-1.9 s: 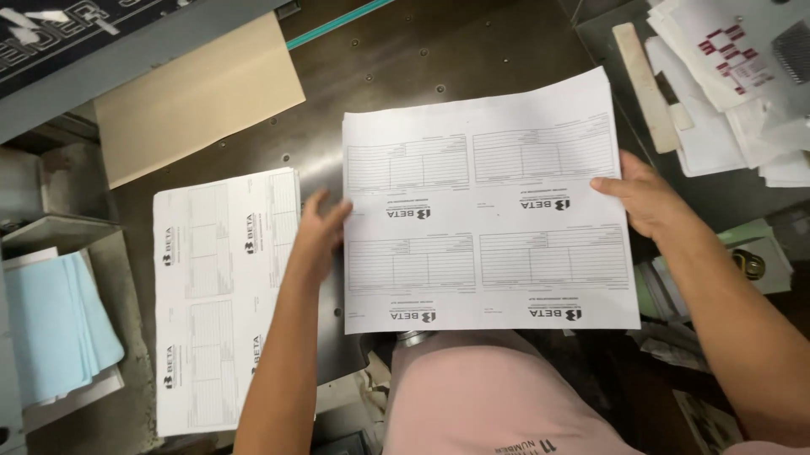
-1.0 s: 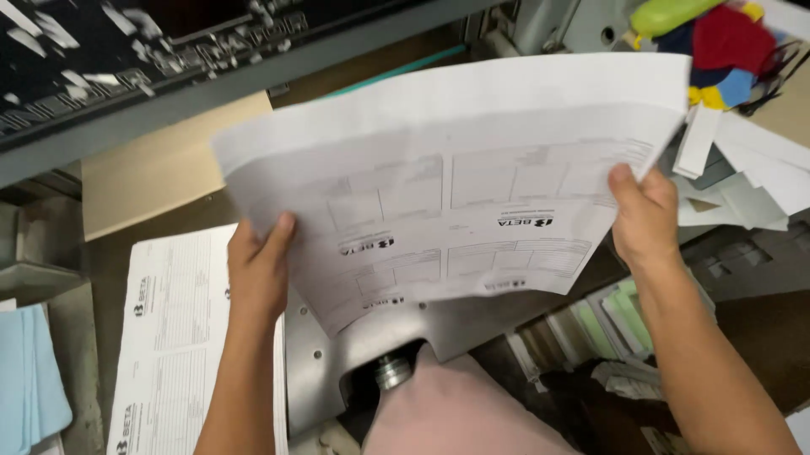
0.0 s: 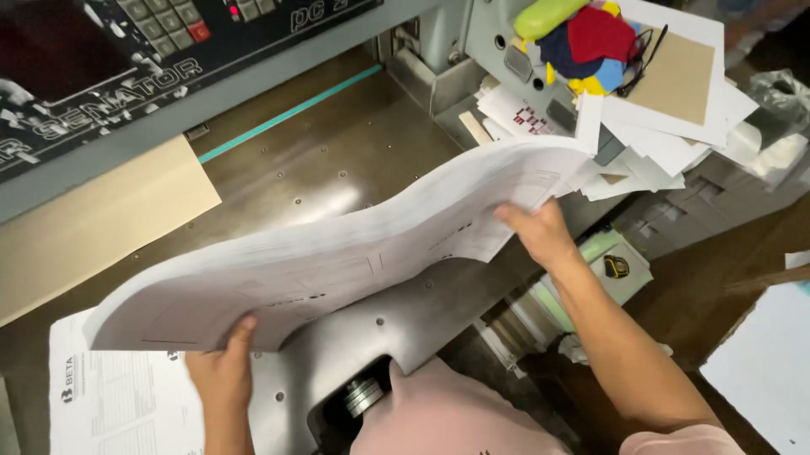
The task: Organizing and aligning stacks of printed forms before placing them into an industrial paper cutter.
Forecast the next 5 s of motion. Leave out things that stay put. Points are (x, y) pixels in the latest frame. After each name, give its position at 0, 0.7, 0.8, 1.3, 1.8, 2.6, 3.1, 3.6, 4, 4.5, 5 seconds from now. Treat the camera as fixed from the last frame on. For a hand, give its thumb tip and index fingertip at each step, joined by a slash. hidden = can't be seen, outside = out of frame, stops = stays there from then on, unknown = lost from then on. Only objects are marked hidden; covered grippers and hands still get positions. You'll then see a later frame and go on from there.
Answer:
stack of white BETA forms: (373, 253) (461, 249) (459, 250) (468, 253) (409, 281) (391, 408) (348, 420) (170, 282) (138, 226) (163, 197) (158, 216)
tan cardboard sheet: (101, 227) (101, 227) (101, 227) (101, 227) (101, 227) (101, 227) (101, 227) (101, 227) (101, 227) (101, 227) (129, 260)
left hand: (251, 326)/(235, 315) (371, 188)/(371, 184) (390, 183)/(393, 181) (390, 317)/(356, 303) (342, 378)/(341, 347) outside outside (79, 350)/(91, 321) (25, 309)/(77, 272) (134, 227)/(150, 230) (130, 245)/(140, 246)
right hand: (509, 210)/(511, 183) (528, 281)/(536, 278) (524, 296)/(526, 294) (522, 323)/(517, 328) (539, 311)/(511, 314) (483, 427)/(462, 416) (455, 398)/(450, 362) (275, 295)/(280, 277) (243, 232)/(241, 224) (227, 194)/(228, 187) (220, 205)/(229, 199)

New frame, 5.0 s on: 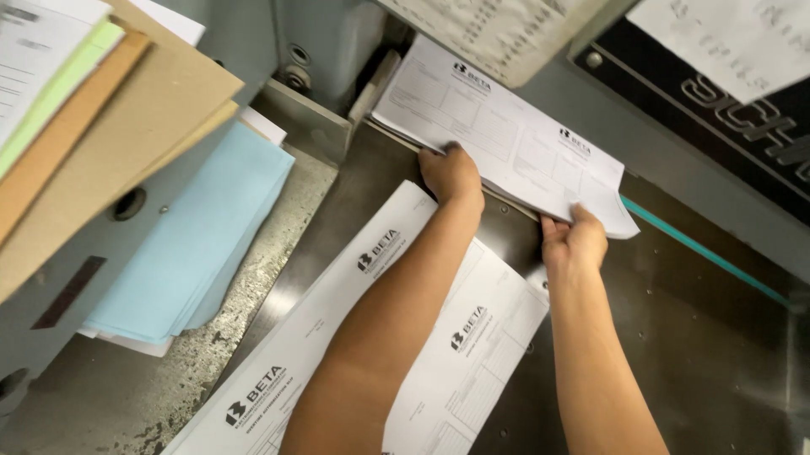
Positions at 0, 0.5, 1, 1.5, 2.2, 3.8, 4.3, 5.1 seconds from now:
stack of white BETA forms: (506, 139) (494, 130) (478, 125) (465, 140) (489, 151) hidden hidden (459, 352)
stack of BETA forms with rounded corners: (373, 341) (373, 341) (373, 341) (373, 341) (373, 341) (373, 341) (311, 419) outside
left hand: (453, 143)/(443, 144) (444, 125)/(421, 131) (414, 178)/(392, 153) outside/(325, 421) (441, 79)/(423, 76) outside outside outside
right hand: (590, 207)/(582, 199) (591, 193)/(575, 187) (591, 168)/(575, 174) (556, 177)/(554, 169) (575, 154)/(577, 154) unknown

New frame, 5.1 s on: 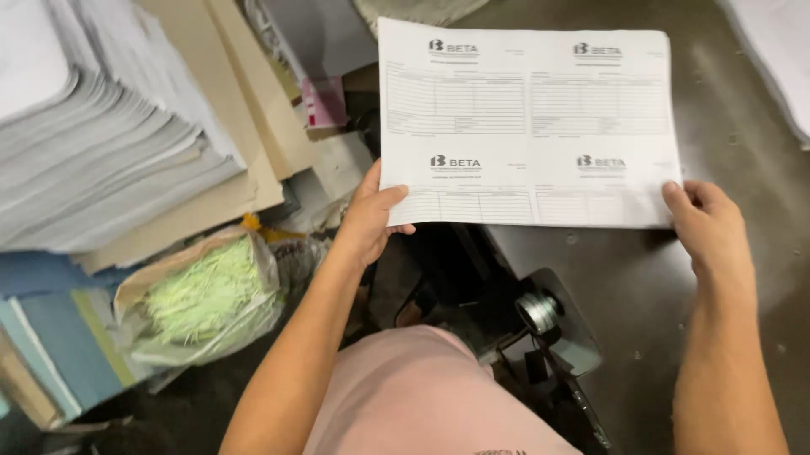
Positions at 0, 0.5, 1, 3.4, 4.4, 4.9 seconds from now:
stack of BETA forms with rounded corners: (526, 129) (445, 177) (281, 173) outside stops
stack of white BETA forms: (32, 51) (32, 51) (32, 51) (32, 51) outside outside
left hand: (407, 185)/(403, 152) (273, 188)/(299, 153) outside unknown
right hand: (670, 187)/(678, 191) (615, 245)/(555, 248) (397, 194)/(428, 169) outside (230, 114)/(228, 113) (111, 127)/(96, 100)

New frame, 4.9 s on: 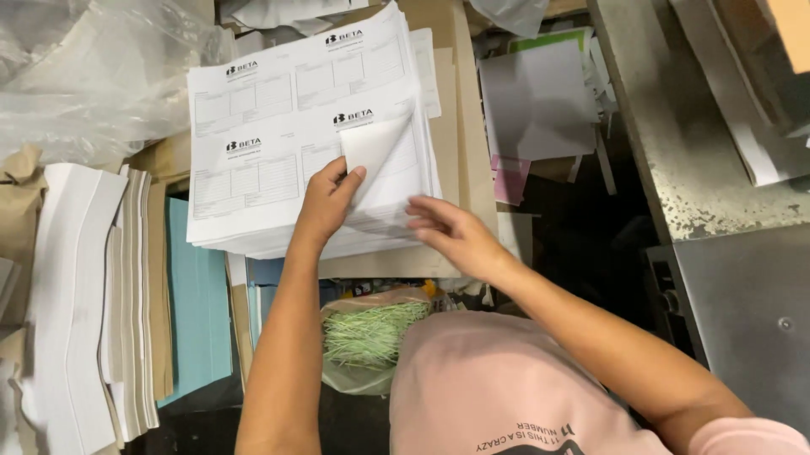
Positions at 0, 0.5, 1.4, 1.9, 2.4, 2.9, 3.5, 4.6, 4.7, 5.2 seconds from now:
stack of white BETA forms: (301, 133) (307, 139) outside outside outside outside outside outside outside outside
left hand: (363, 171)/(365, 171) (314, 282)/(340, 266) outside outside outside (799, 426)/(798, 379) (795, 423)/(788, 399) outside outside outside
right hand: (419, 233)/(410, 202) (382, 201)/(386, 187) outside outside outside outside outside outside outside outside

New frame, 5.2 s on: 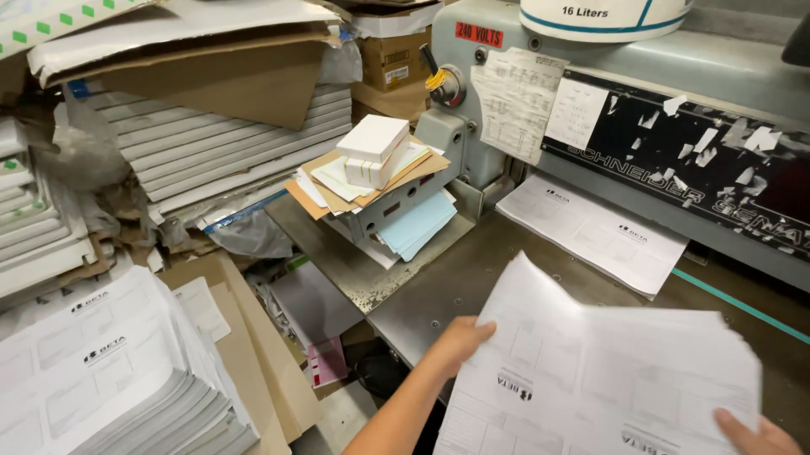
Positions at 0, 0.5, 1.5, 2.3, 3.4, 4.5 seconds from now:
stack of white BETA forms: (595, 385) (674, 348) (678, 368) (598, 360) (574, 363) (549, 380)
left hand: (493, 328)/(494, 332) (520, 298)/(511, 272) (509, 297)/(503, 284) (570, 263)/(567, 262) (485, 403)/(481, 370) (490, 311)/(487, 317)
right hand: (725, 413)/(732, 405) outside outside (662, 453)/(658, 447) (742, 443)/(687, 449) (624, 339)/(619, 344)

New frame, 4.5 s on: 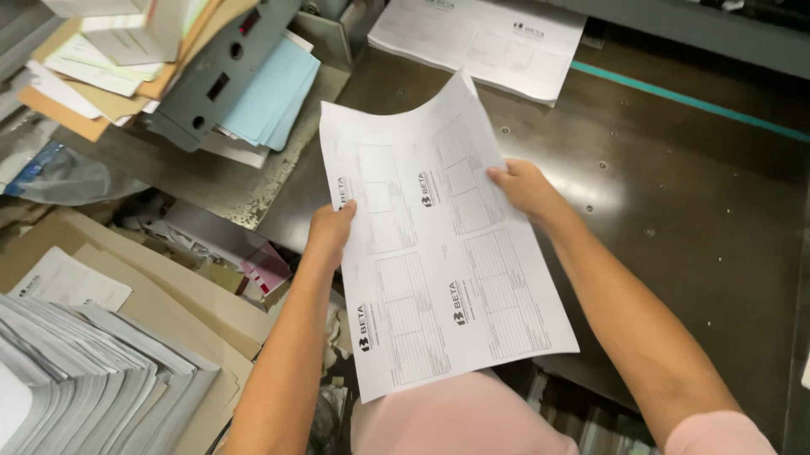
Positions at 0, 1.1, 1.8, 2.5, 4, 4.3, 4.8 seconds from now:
stack of white BETA forms: (437, 246) (453, 139) (452, 141) (464, 138) (468, 268) (471, 242) (525, 83)
left hand: (354, 204)/(356, 209) (280, 191)/(275, 167) (297, 197)/(286, 176) (301, 201)/(292, 176) (364, 310)/(368, 277) (362, 245)/(373, 216) (439, 73)/(456, 55)
right hand: (494, 173)/(491, 178) (661, 94)/(635, 59) (632, 110)/(618, 82) (574, 180)/(576, 171) (543, 352)/(541, 330) (520, 323)/(546, 303) (550, 168)/(571, 161)

